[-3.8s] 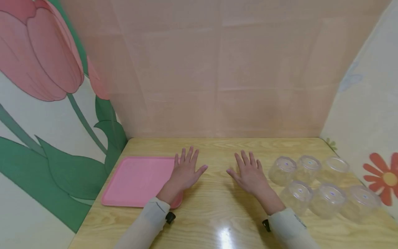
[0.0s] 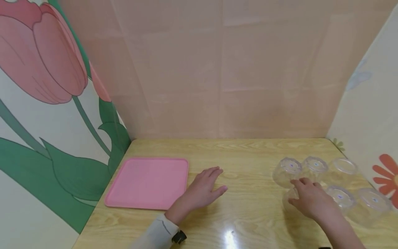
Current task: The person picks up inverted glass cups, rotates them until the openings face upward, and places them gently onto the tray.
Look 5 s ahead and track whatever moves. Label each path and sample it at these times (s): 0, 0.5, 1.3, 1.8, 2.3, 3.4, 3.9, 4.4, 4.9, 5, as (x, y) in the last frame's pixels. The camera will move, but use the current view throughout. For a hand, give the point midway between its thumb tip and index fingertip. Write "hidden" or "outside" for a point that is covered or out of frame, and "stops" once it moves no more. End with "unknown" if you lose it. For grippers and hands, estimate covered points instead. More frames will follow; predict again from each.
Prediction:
clear glass cup: (296, 201) (293, 200) (276, 189) (268, 182) (255, 179) (242, 177) (239, 177) (227, 176) (209, 176) (205, 176)
left hand: (232, 178) (234, 177) (245, 173) (246, 173) (248, 172) (243, 169) (240, 167) (229, 166) (214, 166) (211, 166)
right hand: (298, 190) (295, 192) (277, 184) (269, 176) (264, 171) (253, 169) (252, 168) (260, 165) (273, 164) (276, 163)

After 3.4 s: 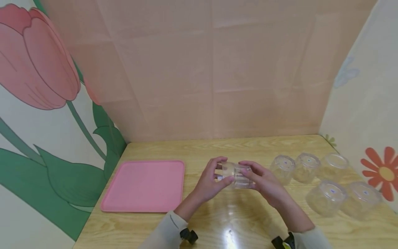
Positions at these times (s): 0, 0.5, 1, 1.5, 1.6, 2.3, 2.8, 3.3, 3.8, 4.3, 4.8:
clear glass cup: (237, 176) (234, 175) (222, 174) (205, 175) (201, 175) (177, 173) (164, 173) (156, 172) (147, 169) (140, 167) (134, 166)
left hand: (238, 167) (236, 167) (224, 166) (210, 166) (207, 166) (185, 165) (172, 165) (165, 163) (156, 161) (149, 157) (145, 156)
right hand: (248, 168) (247, 167) (255, 164) (268, 161) (270, 161) (281, 162) stops

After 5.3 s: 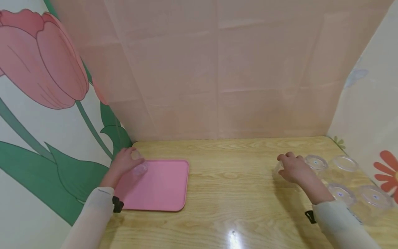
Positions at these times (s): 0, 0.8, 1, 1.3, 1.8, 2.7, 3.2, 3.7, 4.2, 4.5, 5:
clear glass cup: (287, 171) (287, 171) (287, 171) (287, 171) (287, 171) (287, 171) (287, 171) (287, 171) (284, 169) (279, 168) (270, 168)
left hand: (146, 154) (144, 155) (143, 155) (143, 154) (143, 154) (144, 154) (144, 154) (145, 152) (153, 149) (158, 149) (171, 150)
right hand: (287, 166) (287, 166) (287, 166) (286, 166) (286, 166) (286, 166) (287, 166) (287, 165) (284, 163) (280, 162) (273, 162)

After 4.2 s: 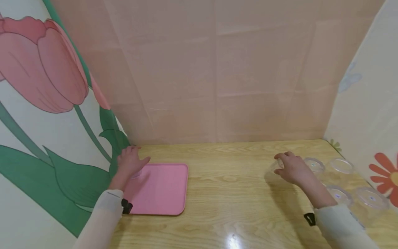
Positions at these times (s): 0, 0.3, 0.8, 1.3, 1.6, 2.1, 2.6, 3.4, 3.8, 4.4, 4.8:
clear glass cup: (282, 171) (277, 170) (269, 170) (260, 171) (254, 171) (246, 172) (234, 173) (226, 175) (223, 173) (220, 171) (218, 171)
left hand: (151, 152) (157, 152) (170, 153) (180, 157) (185, 159) (194, 160) (203, 161) (214, 162) (217, 163) stops
right hand: (282, 165) (278, 164) (271, 164) (263, 165) (259, 166) (252, 166) (246, 166) (238, 166) (236, 166) (233, 165) (231, 165)

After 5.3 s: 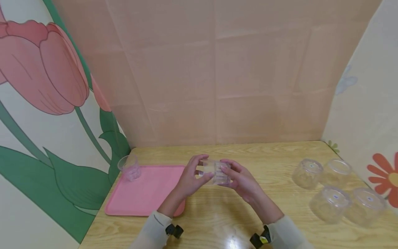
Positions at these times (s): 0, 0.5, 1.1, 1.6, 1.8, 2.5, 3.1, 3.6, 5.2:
clear glass cup: (217, 172) (216, 172) (210, 170) (201, 170) (198, 169) (181, 170) (168, 170) (161, 168) (154, 167)
left hand: (219, 165) (219, 164) (214, 162) (206, 161) (203, 161) (188, 161) (176, 161) (172, 160) (168, 159)
right hand: (228, 165) (228, 165) (231, 166) (241, 164) (245, 164) (264, 164) (282, 168) (298, 172) (326, 189)

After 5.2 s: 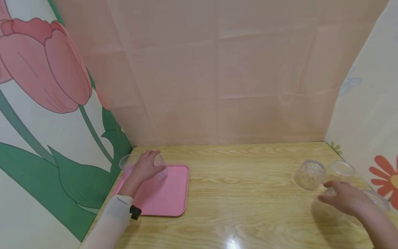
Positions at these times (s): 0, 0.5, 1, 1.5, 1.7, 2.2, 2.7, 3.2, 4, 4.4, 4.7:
clear glass cup: (331, 204) (331, 204) (331, 204) (331, 204) (331, 204) (331, 204) (331, 204) (331, 204) (330, 204) (326, 203) (322, 202)

